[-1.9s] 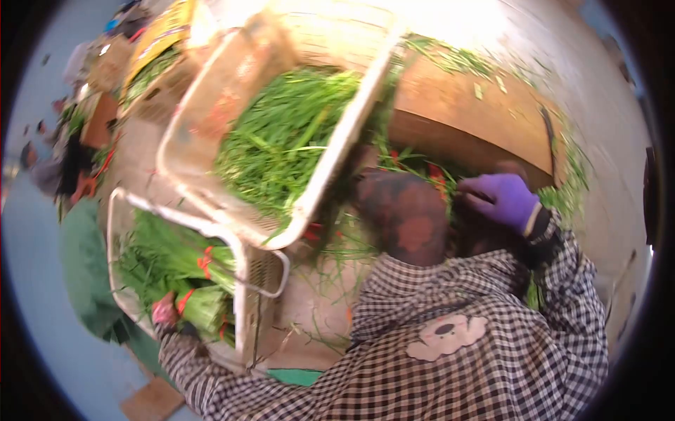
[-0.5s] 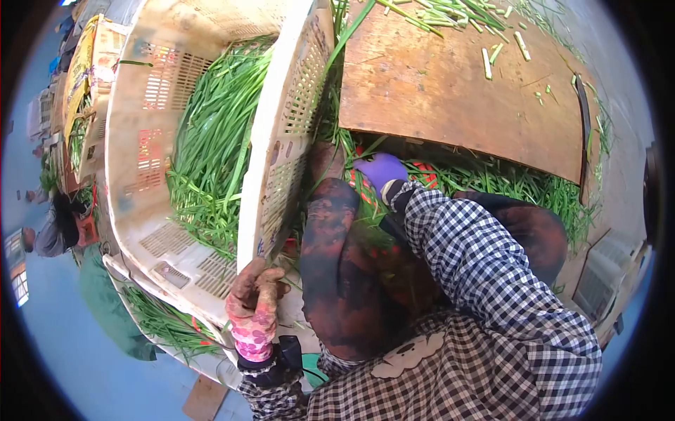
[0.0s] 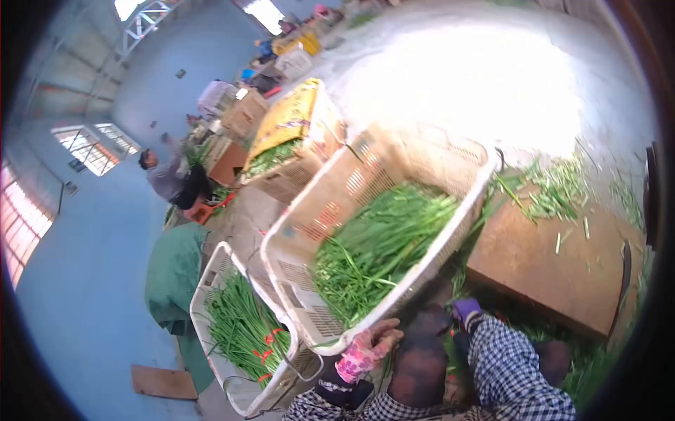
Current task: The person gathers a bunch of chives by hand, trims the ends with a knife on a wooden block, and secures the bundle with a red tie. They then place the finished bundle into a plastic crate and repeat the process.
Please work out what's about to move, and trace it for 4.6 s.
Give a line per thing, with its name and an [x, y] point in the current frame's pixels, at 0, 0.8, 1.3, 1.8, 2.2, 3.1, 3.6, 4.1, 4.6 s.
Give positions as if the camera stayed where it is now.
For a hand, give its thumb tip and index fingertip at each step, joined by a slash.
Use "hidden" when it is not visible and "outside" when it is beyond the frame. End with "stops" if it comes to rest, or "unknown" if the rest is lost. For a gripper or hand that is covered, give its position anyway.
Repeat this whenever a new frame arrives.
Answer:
red tie strip: hidden hidden hidden hidden [461, 318] [591, 264] [604, 264] [611, 258] [614, 258]
single chive leaf: hidden [508, 368] [506, 382] hidden hidden hidden hidden hidden hidden
pile of cut chive ends: [551, 195] [551, 195] [551, 195] [551, 195] [551, 195] [551, 195] [551, 195] [560, 167] [552, 167]
left hand: [390, 340]/[391, 322] [464, 397]/[464, 353] [456, 419]/[453, 408] [447, 331]/[451, 317] [454, 308]/[438, 284] [582, 279]/[585, 276] [583, 268]/[581, 263] [578, 194]/[580, 177] [565, 210]/[572, 193]
right hand: [453, 309]/[453, 311] [494, 373]/[482, 378] [523, 369]/[524, 368] [464, 318]/[463, 303] [466, 290]/[467, 292] [578, 335]/[583, 314] [585, 326]/[582, 318] [589, 322]/[587, 315] [583, 321]/[585, 311]

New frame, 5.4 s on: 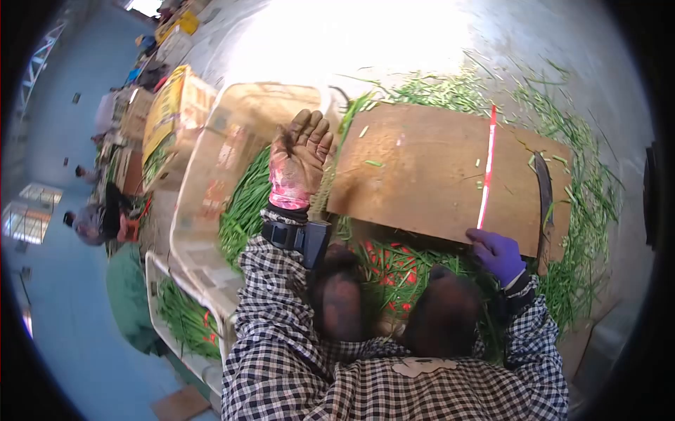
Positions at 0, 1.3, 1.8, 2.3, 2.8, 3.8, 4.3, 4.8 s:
bunch of untied chives: hidden hidden [288, 180] [282, 179] [249, 181] [249, 192] [190, 129] [220, 176]
left hand: [276, 126]/[307, 114] [299, 164]/[290, 147] [324, 182]/[320, 159] [302, 175]/[294, 156] [267, 181]/[255, 167] [266, 192]/[273, 181] [286, 218]/[294, 211] [231, 201]/[185, 171]
right hand: [478, 247]/[476, 231] [348, 227]/[358, 213] [341, 232]/[350, 214] [333, 203]/[344, 200] [256, 185]/[272, 156] [250, 205]/[246, 197] [160, 91]/[158, 86] [221, 164]/[218, 156]

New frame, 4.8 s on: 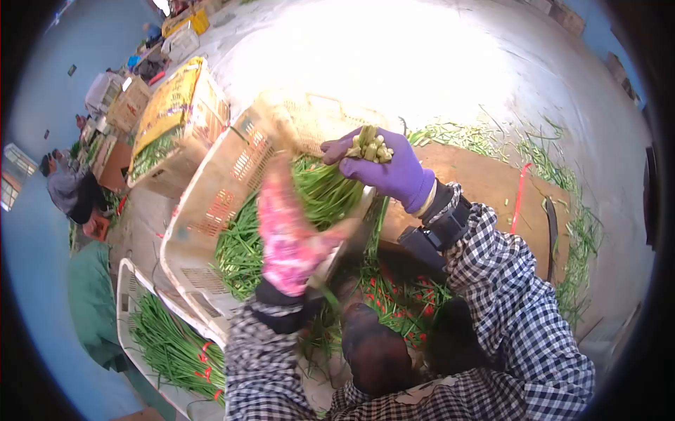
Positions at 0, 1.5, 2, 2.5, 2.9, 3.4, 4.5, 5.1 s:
wooden-handled knife: [553, 236] [482, 234] [464, 222] [461, 226] [468, 226] [503, 231] stops
bunch of untied chives: [335, 179] [370, 226] [368, 226] [368, 227] [371, 229] [390, 207] [600, 243] [620, 244]
left hand: [347, 213]/[294, 160] [431, 234]/[429, 226] [426, 235]/[424, 225] [429, 239]/[426, 222] [429, 238]/[427, 219] [292, 151]/[317, 144] [546, 288]/[538, 277] [592, 283]/[609, 238]
right hand: [345, 165]/[336, 153] [488, 268]/[493, 254] [473, 257]/[479, 251] [467, 262]/[471, 256] [480, 259]/[483, 250] [484, 302]/[471, 303] [611, 232]/[607, 227] [627, 251]/[632, 230]

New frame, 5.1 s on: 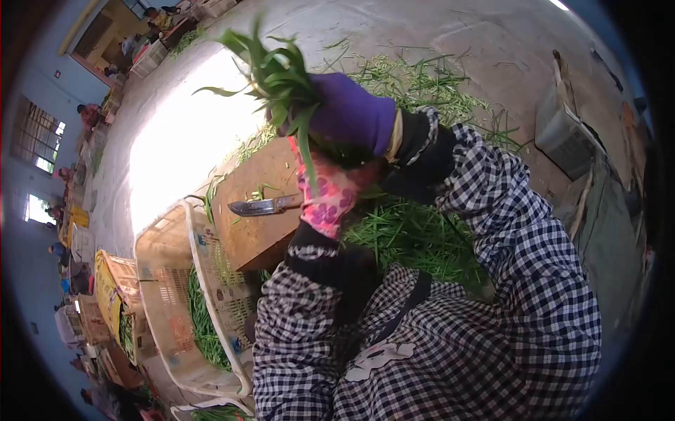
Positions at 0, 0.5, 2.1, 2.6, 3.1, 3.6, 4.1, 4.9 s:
bunch of untied chives: [301, 111] [236, 242] [247, 269] [262, 268] [255, 266] [252, 238] [224, 246] [233, 250]
left hand: [356, 156]/[303, 117] [187, 231]/[205, 231] [170, 279]/[180, 290] [184, 261]/[199, 271] [206, 258]/[206, 257] [174, 260]/[178, 257] [157, 257]/[169, 253] [173, 267]/[180, 262]
right hand: [283, 117]/[268, 98] [374, 225]/[375, 168] [406, 226]/[407, 209] [358, 219]/[351, 221] [372, 251]/[349, 218] [373, 258]/[353, 234] [367, 272]/[359, 252] [427, 227]/[423, 222]

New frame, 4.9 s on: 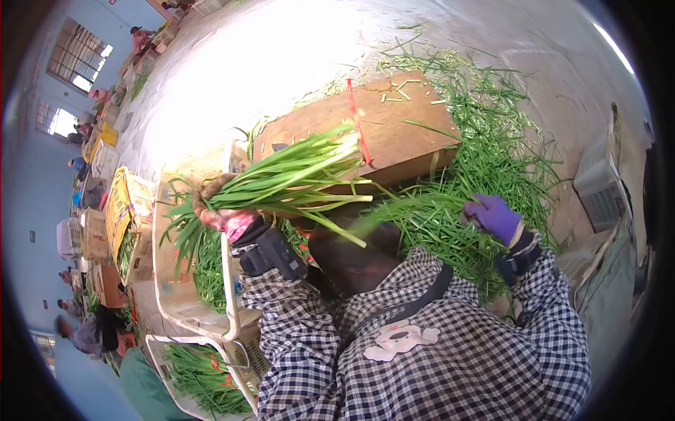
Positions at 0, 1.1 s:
bunch of untied chives: [269, 187] [288, 194]
right hand: [469, 215]/[464, 211] [393, 240]/[389, 244]

